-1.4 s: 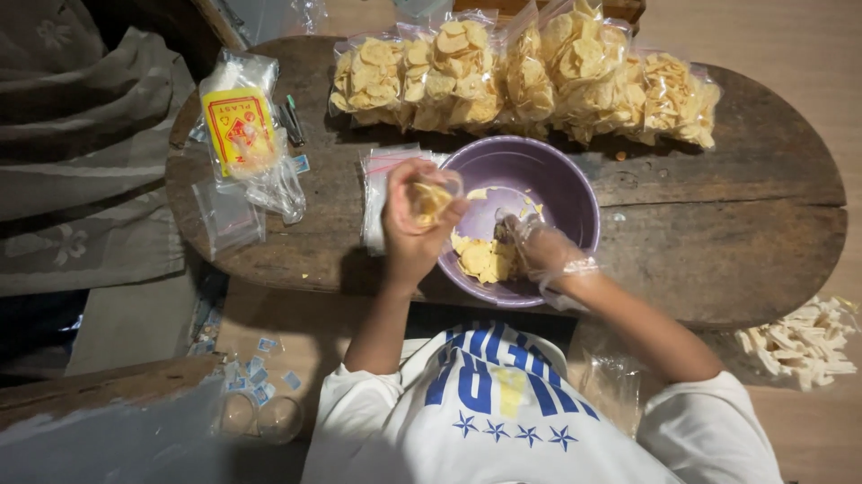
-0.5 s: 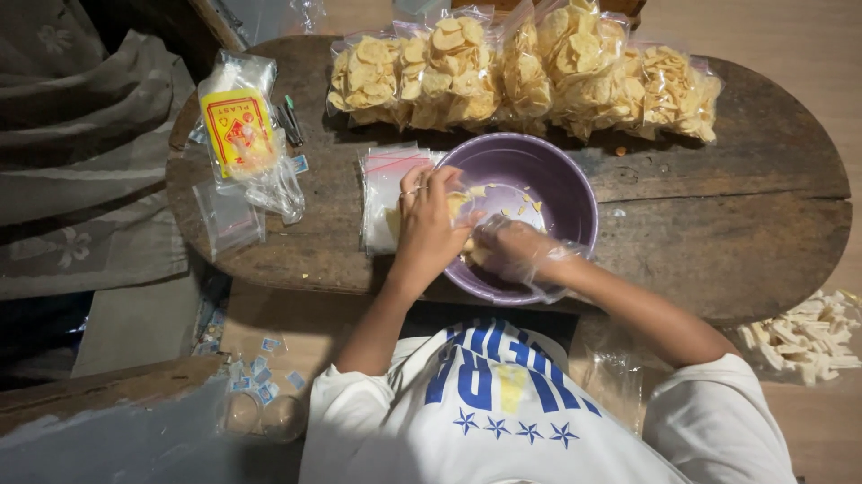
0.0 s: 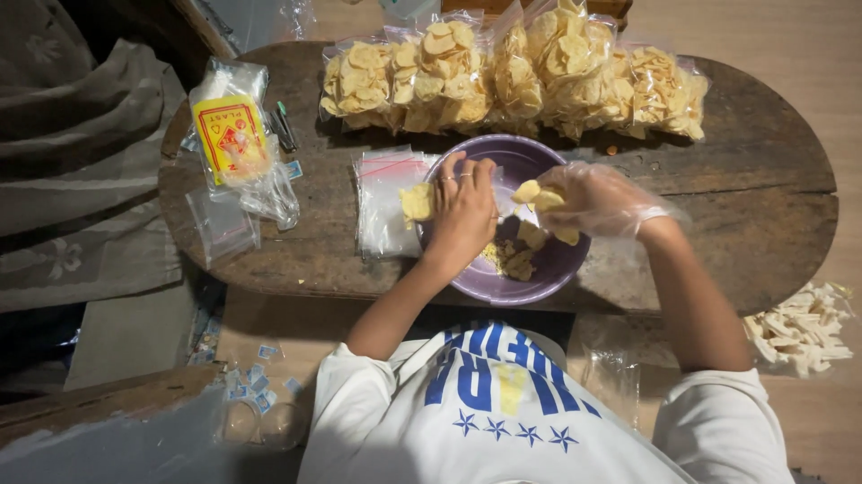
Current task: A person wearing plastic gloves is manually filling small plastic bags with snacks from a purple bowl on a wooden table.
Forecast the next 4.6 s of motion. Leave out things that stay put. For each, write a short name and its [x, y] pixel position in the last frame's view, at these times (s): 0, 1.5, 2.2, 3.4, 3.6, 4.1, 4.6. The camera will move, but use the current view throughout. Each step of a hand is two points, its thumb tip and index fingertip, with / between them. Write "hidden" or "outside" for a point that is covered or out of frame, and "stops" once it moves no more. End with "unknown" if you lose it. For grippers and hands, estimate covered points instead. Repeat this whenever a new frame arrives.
small clear zip bag of chips: [428, 202] [511, 197] [507, 198] [501, 189] [501, 194] [506, 195] [506, 209]
loose yellow chips: [541, 200] [526, 195] [511, 195] [513, 254] stops
left hand: [484, 204]/[492, 172] [516, 230]/[512, 164] [518, 225]/[495, 152] [510, 232]/[497, 205] [507, 241]/[494, 180] [517, 244]/[496, 169] [507, 262]/[503, 177]
right hand: [541, 224]/[538, 193] [514, 210]/[506, 190] [507, 206]/[500, 190] [552, 172]/[537, 165] [548, 173]/[531, 168] [529, 188]/[530, 186] [526, 195]/[532, 187]

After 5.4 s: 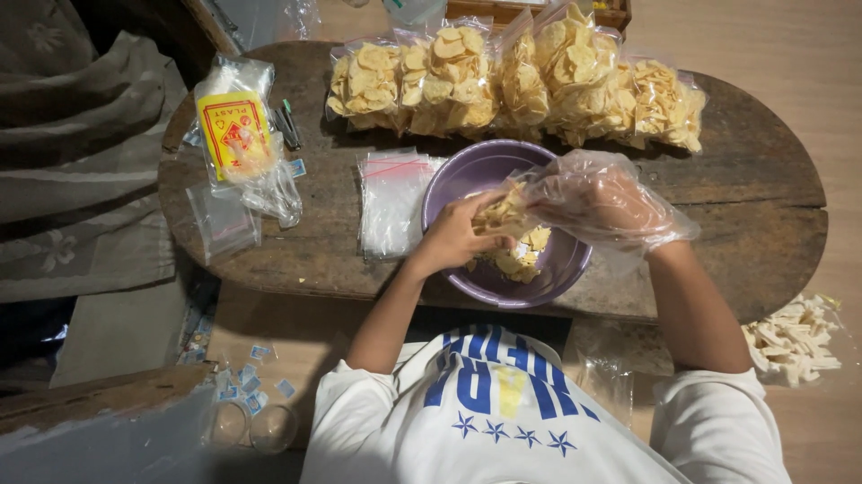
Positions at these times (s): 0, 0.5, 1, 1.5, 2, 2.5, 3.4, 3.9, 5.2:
small clear zip bag of chips: [505, 212] [509, 222] [519, 200] [425, 190] [379, 205] [389, 202] [425, 199] [490, 217] [503, 213]
loose yellow chips: [520, 258] [520, 258] [520, 258] [520, 258] [510, 259] [469, 254] [492, 263] [531, 233] [517, 269]
left hand: [516, 257]/[508, 204] [523, 257]/[514, 221] [503, 235]/[516, 154] [461, 196]/[423, 129] [411, 208]/[368, 151] [417, 200]/[378, 152] [465, 200]/[423, 141] [528, 239]/[504, 176] [534, 239]/[501, 186]
right hand: [538, 200]/[536, 192] [519, 208]/[516, 201] [530, 196]/[513, 182] [501, 180]/[479, 172] [518, 249]/[520, 239] [437, 245]/[451, 258] [488, 250]/[494, 243] [531, 247]/[532, 236] [537, 196]/[553, 205]

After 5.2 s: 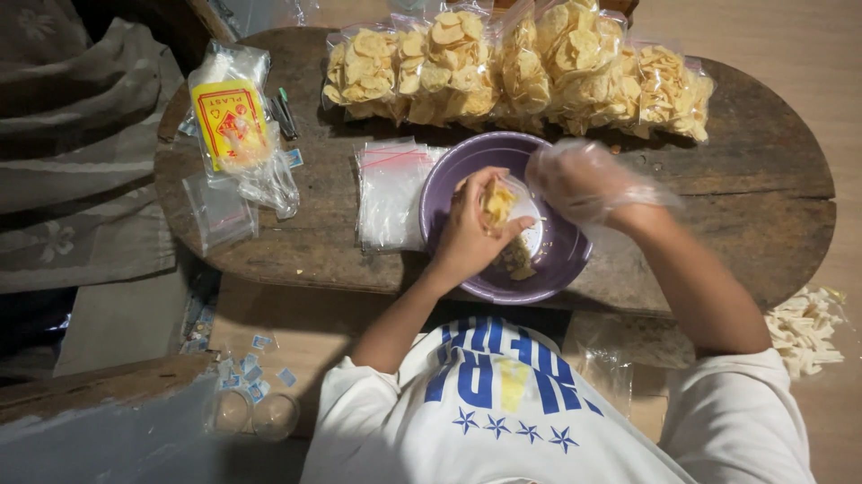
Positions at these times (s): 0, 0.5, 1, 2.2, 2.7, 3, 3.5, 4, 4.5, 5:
small clear zip bag of chips: [498, 203] [449, 186] [449, 187] [487, 200] [495, 201] [488, 194] [497, 203] [508, 206] [503, 216] [488, 210]
loose yellow chips: [519, 259] [519, 259] [511, 262] [533, 178] [499, 197] hidden hidden hidden hidden hidden
left hand: [529, 231]/[496, 176] [477, 191]/[443, 151] [480, 193]/[444, 154] [513, 211]/[484, 165] [521, 225]/[487, 169] [505, 225]/[476, 163] [522, 242]/[516, 201] [533, 236]/[523, 183] [531, 231]/[528, 193] [507, 222]/[502, 194]
right hand: [534, 186]/[550, 195] [509, 209]/[515, 206] [523, 268]/[525, 244] [532, 189]/[528, 176] [520, 203]/[503, 188] [498, 206]/[474, 192] [533, 193]/[525, 189] [523, 202]/[528, 185] [509, 222]/[516, 211] [519, 207]/[517, 202]

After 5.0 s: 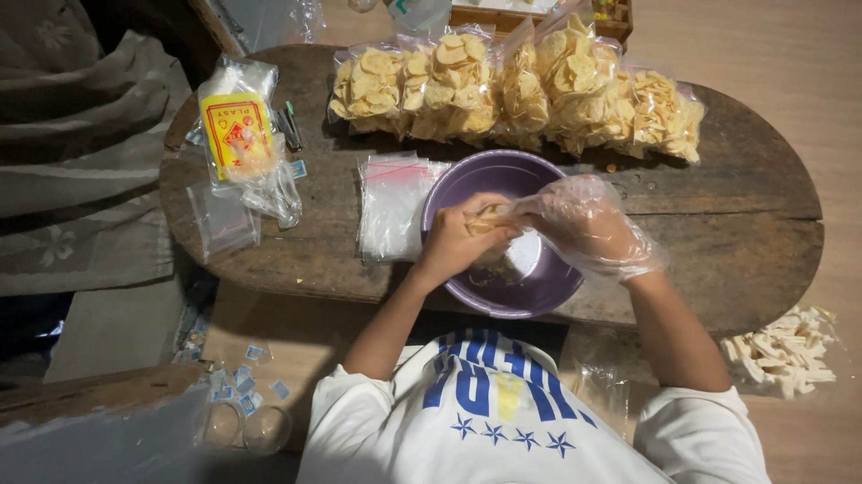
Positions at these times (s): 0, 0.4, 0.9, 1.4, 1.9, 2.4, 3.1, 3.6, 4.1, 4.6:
small clear zip bag of chips: [493, 223] [499, 244] [502, 245] [494, 247] [496, 258] [495, 264] [501, 250] [506, 245] [503, 240] [498, 241]
left hand: [511, 235]/[507, 207] [506, 222]/[515, 214] [510, 220]/[530, 198] [509, 257]/[514, 233] [513, 253]/[517, 230] [523, 257]/[524, 239] [496, 242]/[499, 235] [495, 229]/[499, 228] [486, 221]/[489, 218] [491, 221]/[491, 214]
right hand: [523, 220]/[521, 216] [526, 231]/[526, 227] [525, 228]/[516, 223] [514, 239]/[516, 237] [514, 267]/[519, 236] [502, 275]/[504, 229] [526, 241]/[525, 235] [531, 237]/[535, 241] [526, 230]/[527, 226] [512, 228]/[513, 221]

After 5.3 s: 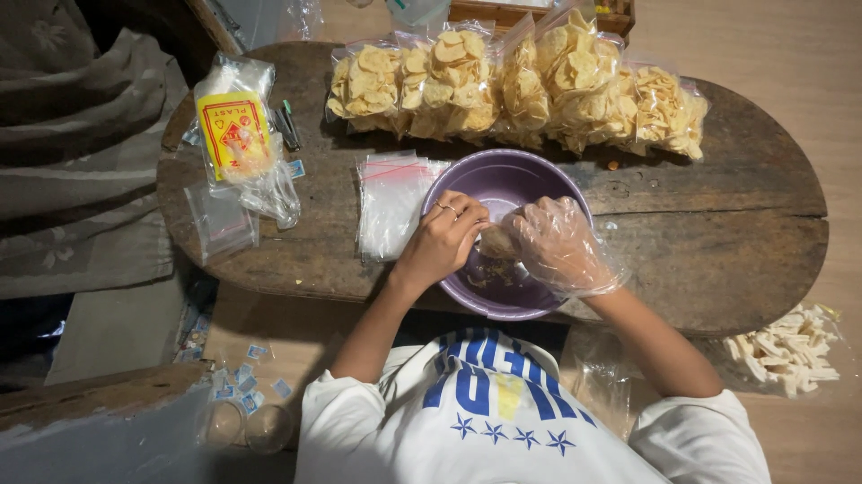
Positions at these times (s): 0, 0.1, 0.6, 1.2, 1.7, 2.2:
small clear zip bag of chips: [497, 242] [497, 243] [502, 243] [505, 239] [519, 227] [608, 175]
left hand: [486, 221]/[487, 220] [486, 224]/[488, 220] [483, 223]/[487, 224] [494, 223]/[495, 224] [497, 205]/[494, 205] [504, 204]/[503, 183]
right hand: [514, 228]/[519, 232] [514, 226]/[518, 232] [528, 227]/[537, 234] [535, 225]/[551, 232] [530, 249]/[543, 206] [595, 195]/[621, 163]

